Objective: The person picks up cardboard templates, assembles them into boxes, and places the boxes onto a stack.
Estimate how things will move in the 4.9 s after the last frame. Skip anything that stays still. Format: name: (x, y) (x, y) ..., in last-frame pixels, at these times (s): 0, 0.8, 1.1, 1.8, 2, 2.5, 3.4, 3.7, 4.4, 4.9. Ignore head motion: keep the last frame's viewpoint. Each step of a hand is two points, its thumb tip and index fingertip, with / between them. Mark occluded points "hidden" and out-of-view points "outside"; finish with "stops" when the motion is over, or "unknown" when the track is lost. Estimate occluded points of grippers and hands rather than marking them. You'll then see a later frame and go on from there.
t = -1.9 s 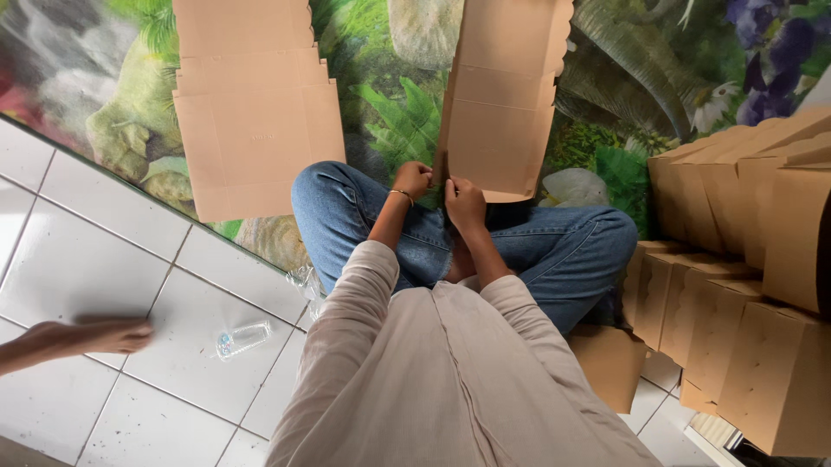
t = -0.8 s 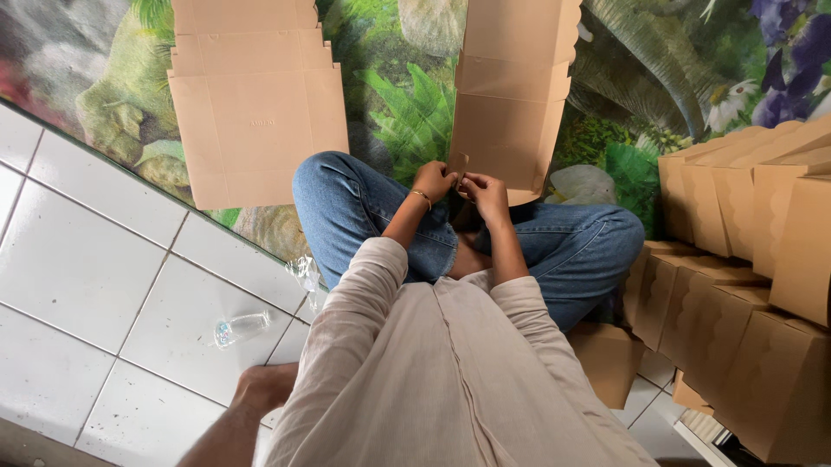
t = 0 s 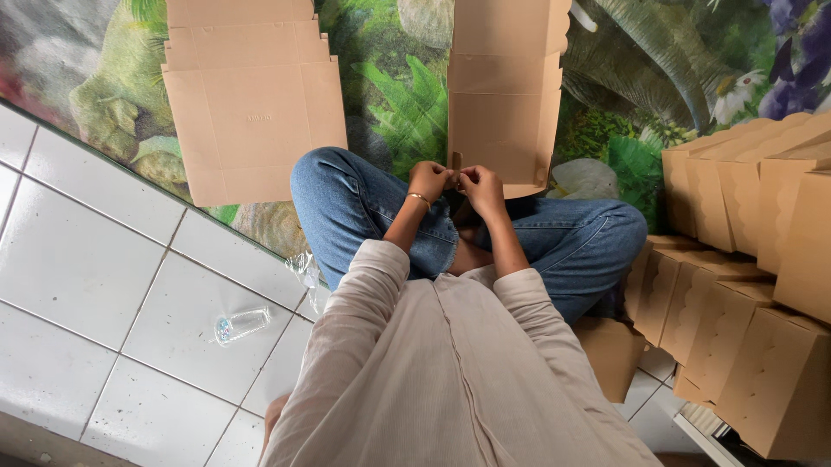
brown cardboard box with scalloped lid: (504, 83) (503, 82) (499, 87) (501, 78) (502, 80) (498, 81) (497, 120) (498, 114) stops
left hand: (454, 173)/(449, 173) (456, 171)/(449, 178) (456, 177)/(447, 174) (460, 118)/(417, 101) (453, 68)/(432, 60) (452, 105)/(454, 103) (474, 123)/(427, 109) (465, 90)/(439, 84) (542, 133)/(528, 132) (536, 132)/(531, 131)
right hand: (460, 175)/(458, 172) (455, 170)/(453, 164) (448, 177)/(445, 170) (572, 100)/(577, 95) (543, 87)/(551, 94) (529, 119)/(536, 117) (539, 109)/(542, 100) (535, 91)/(543, 93) (540, 115)/(533, 126) (536, 130)/(539, 135)

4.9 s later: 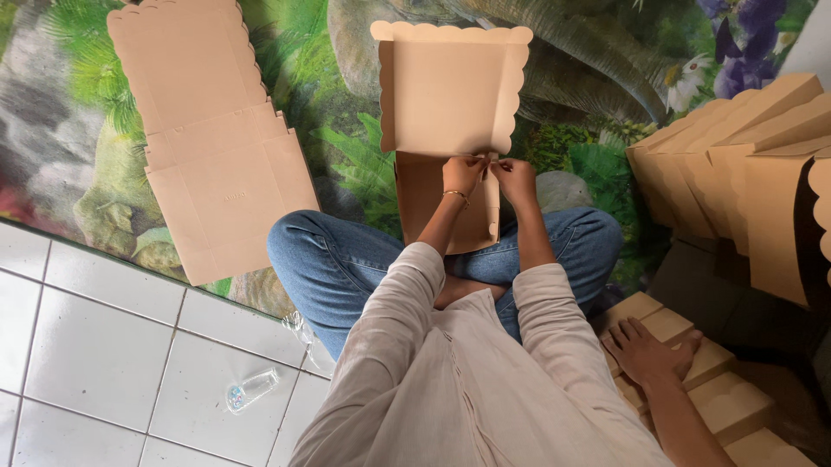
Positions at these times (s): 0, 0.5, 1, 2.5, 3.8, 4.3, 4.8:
left hand: (492, 160)/(487, 160) (487, 162)/(481, 161) (490, 159)/(482, 161) (487, 161)/(484, 160) (487, 162)/(489, 164) (395, 169)/(372, 160) (391, 169)/(392, 169)
right hand: (488, 160)/(494, 163) (494, 166)/(497, 163) (488, 161)/(493, 159) (486, 159)/(488, 161) (481, 161)/(496, 156) (456, 161)/(477, 154) (394, 170)/(397, 167)

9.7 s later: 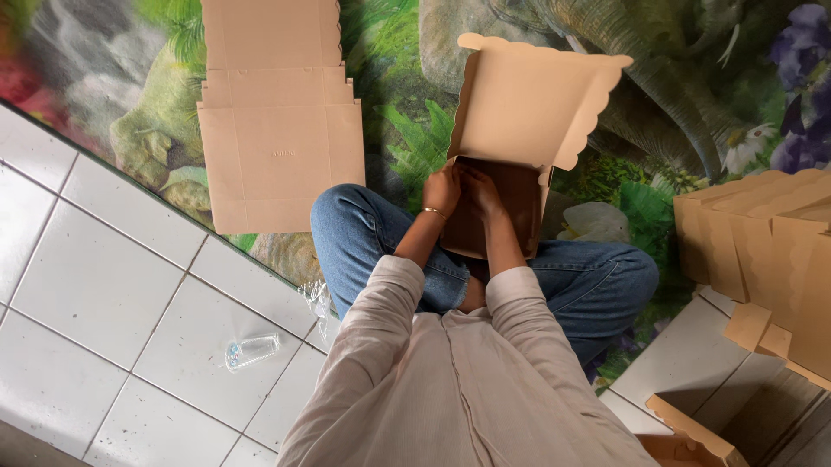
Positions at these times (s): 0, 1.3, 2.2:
brown cardboard box with scalloped lid: (505, 158) (425, 279) (448, 308)
left hand: (456, 168)/(456, 165) (553, 259)/(602, 249) (552, 286)/(536, 280)
right hand: (465, 170)/(469, 167) (511, 273)/(514, 275) (565, 276)/(562, 268)

